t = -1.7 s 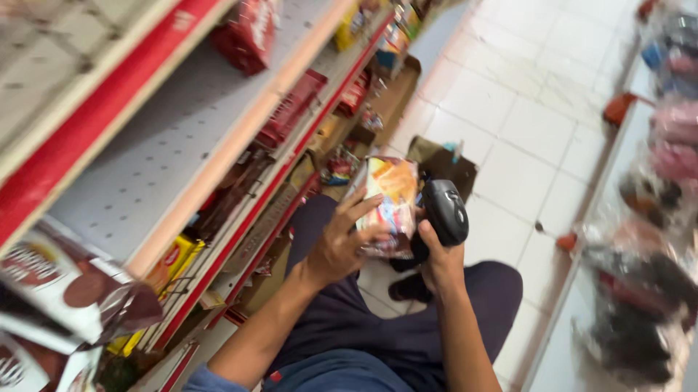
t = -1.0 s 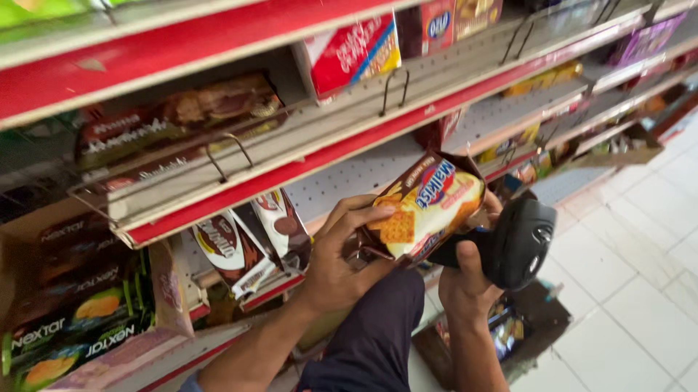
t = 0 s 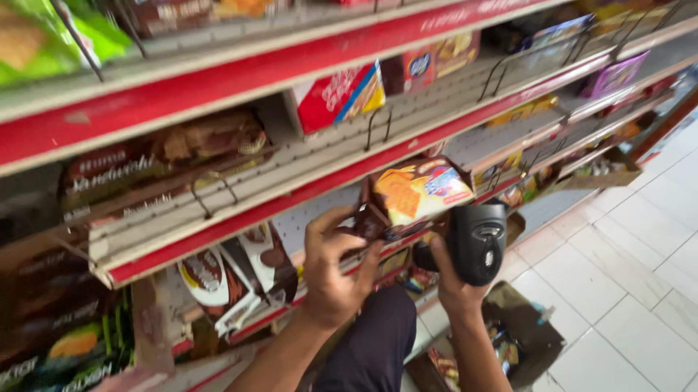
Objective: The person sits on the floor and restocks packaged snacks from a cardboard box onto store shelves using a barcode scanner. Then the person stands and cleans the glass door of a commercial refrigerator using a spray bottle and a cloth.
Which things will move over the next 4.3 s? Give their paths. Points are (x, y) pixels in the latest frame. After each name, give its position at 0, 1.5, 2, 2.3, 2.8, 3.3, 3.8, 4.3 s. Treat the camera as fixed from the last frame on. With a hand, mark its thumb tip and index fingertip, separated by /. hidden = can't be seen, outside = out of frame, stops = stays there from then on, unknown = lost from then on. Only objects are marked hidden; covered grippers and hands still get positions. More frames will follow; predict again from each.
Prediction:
yellow and brown Malkist cracker pack: (420, 194) (386, 187) (407, 171) (415, 168) (425, 165) stops
black barcode scanner: (477, 242) (428, 207) (448, 188) (450, 184) (464, 184) (499, 361) (472, 365) (495, 356)
left hand: (381, 243)/(358, 231) (394, 251)/(371, 210) (420, 237)/(394, 192) (425, 230)/(399, 186) (432, 220)/(417, 183) (459, 373)/(464, 348) (459, 386)/(466, 366) (497, 312)/(498, 291)
right hand: (435, 243)/(453, 224) (399, 220)/(410, 212) (419, 205)/(427, 198) (421, 198)/(429, 196) (432, 198)/(439, 193) (472, 364)/(472, 367) (461, 373)/(460, 383) (503, 318)/(506, 322)

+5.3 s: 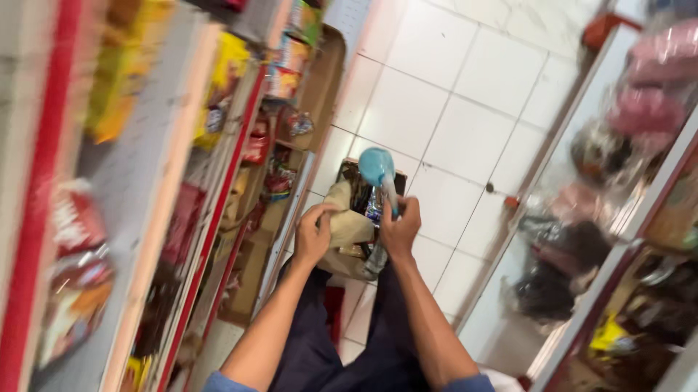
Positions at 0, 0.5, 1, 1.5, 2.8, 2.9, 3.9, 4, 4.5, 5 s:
olive-brown cloth: (345, 219) (228, 362) outside outside outside outside outside outside outside outside
blue spray bottle: (380, 172) outside outside outside outside outside outside outside outside outside
left hand: (326, 216)/(332, 207) outside outside outside outside outside outside outside outside outside
right hand: (387, 203)/(397, 207) outside outside outside outside outside outside outside outside outside

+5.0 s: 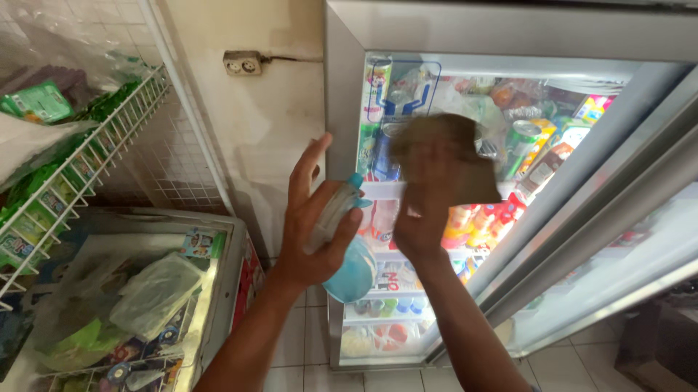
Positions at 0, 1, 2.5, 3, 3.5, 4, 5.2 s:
olive-brown cloth: (445, 158) (458, 104) (647, 101) (612, 126) (407, 143) (450, 110) (590, 168)
blue spray bottle: (347, 256) (359, 234) (528, 227) (505, 232) (371, 256) (351, 256) (460, 261)
left hand: (356, 211)/(354, 193) (381, 208)/(374, 186) (545, 218)/(550, 195) (518, 220)/(522, 199) (364, 235)/(370, 219) (362, 228)/(367, 212) (468, 251)/(469, 233)
right hand: (412, 191)/(414, 162) (404, 129)/(422, 81) (597, 129)/(660, 82) (560, 143)/(637, 113) (372, 166)/(372, 132) (406, 135)/(411, 96) (555, 179)/(619, 156)

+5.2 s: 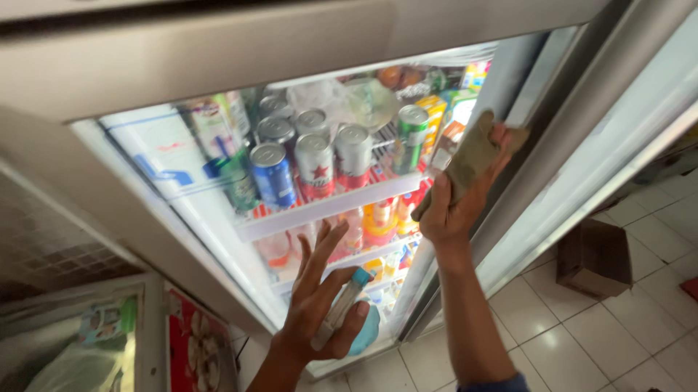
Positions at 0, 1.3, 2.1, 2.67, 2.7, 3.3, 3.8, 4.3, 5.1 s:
olive-brown cloth: (471, 161) (507, 213) (460, 189) (274, 228) (272, 240) (266, 253) (295, 215) (321, 215) (290, 226)
blue spray bottle: (353, 318) (388, 311) (354, 323) (235, 367) (234, 370) (231, 375) (237, 375) (234, 380) (244, 376)
left hand: (359, 302)/(359, 276) (412, 265)/(401, 254) (363, 312)/(357, 280) (197, 368)/(223, 320) (197, 367)/(223, 318) (190, 367)/(223, 326) (202, 367)/(233, 329) (207, 367)/(235, 334) (201, 373)/(233, 334)
right hand: (440, 180)/(496, 144) (483, 232)/(502, 212) (431, 201)/(489, 178) (263, 264)/(246, 233) (263, 272)/(241, 246) (261, 278)/(237, 262) (267, 253)/(264, 217) (301, 236)/(307, 203) (257, 262)/(251, 234)

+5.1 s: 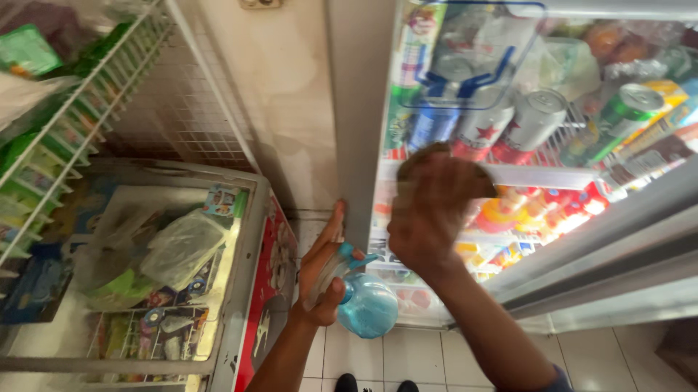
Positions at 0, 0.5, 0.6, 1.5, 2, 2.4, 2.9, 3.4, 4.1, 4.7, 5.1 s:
olive-brown cloth: (445, 176) (630, 230) (629, 245) (681, 216) (686, 203) (590, 246) (398, 235) (442, 205) (430, 220) (436, 219) (441, 246)
blue spray bottle: (363, 297) (451, 306) (462, 309) (523, 318) (521, 317) (476, 317) (382, 311) (364, 316) (364, 316) (365, 316) (422, 314)
left hand: (334, 278)/(356, 256) (458, 303)/(460, 278) (469, 305)/(471, 281) (531, 313)/(530, 283) (539, 310)/(536, 284) (478, 314)/(479, 289) (362, 300)/(372, 278) (357, 299)/(366, 279) (352, 296)/(364, 279) (350, 296)/(362, 281) (415, 307)/(415, 285)
right hand: (397, 199)/(404, 170) (597, 234)/(651, 214) (602, 241)/(673, 235) (642, 227)/outside (642, 221)/outside (557, 245)/(616, 241) (383, 250)/(370, 231) (408, 232)/(413, 206) (404, 240)/(400, 222) (390, 239)/(417, 215) (433, 258)/(423, 245)

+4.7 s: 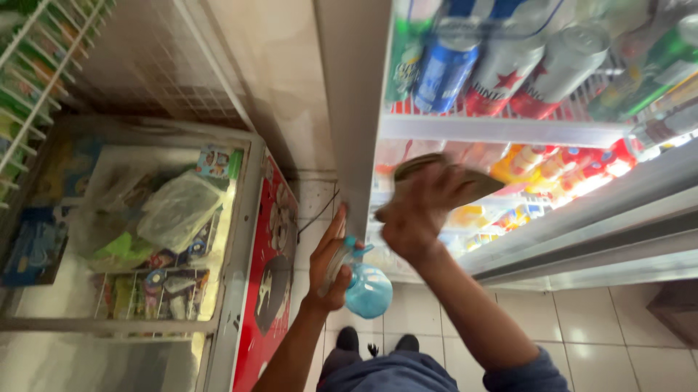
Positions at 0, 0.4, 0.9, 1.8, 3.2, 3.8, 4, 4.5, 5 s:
olive-brown cloth: (442, 183) (445, 211) (589, 234) (599, 231) (547, 243) (594, 231) (526, 223) (395, 232) (408, 214)
blue spray bottle: (363, 285) (423, 282) (463, 290) (526, 289) (486, 288) (465, 281) (425, 273) (361, 270) (338, 275)
left hand: (347, 265)/(360, 248) (416, 277)/(417, 252) (452, 281)/(455, 262) (532, 264)/(540, 250) (491, 270)/(489, 255) (471, 271)/(467, 254) (422, 269)/(419, 250) (350, 257)/(357, 235) (326, 255)/(337, 216)
right hand: (390, 204)/(421, 178) (436, 223)/(426, 210) (554, 237)/(603, 226) (586, 234)/(613, 219) (532, 239)/(549, 233) (565, 227)/(619, 227) (489, 224)/(546, 220) (385, 238)/(371, 226) (383, 227)/(383, 212)

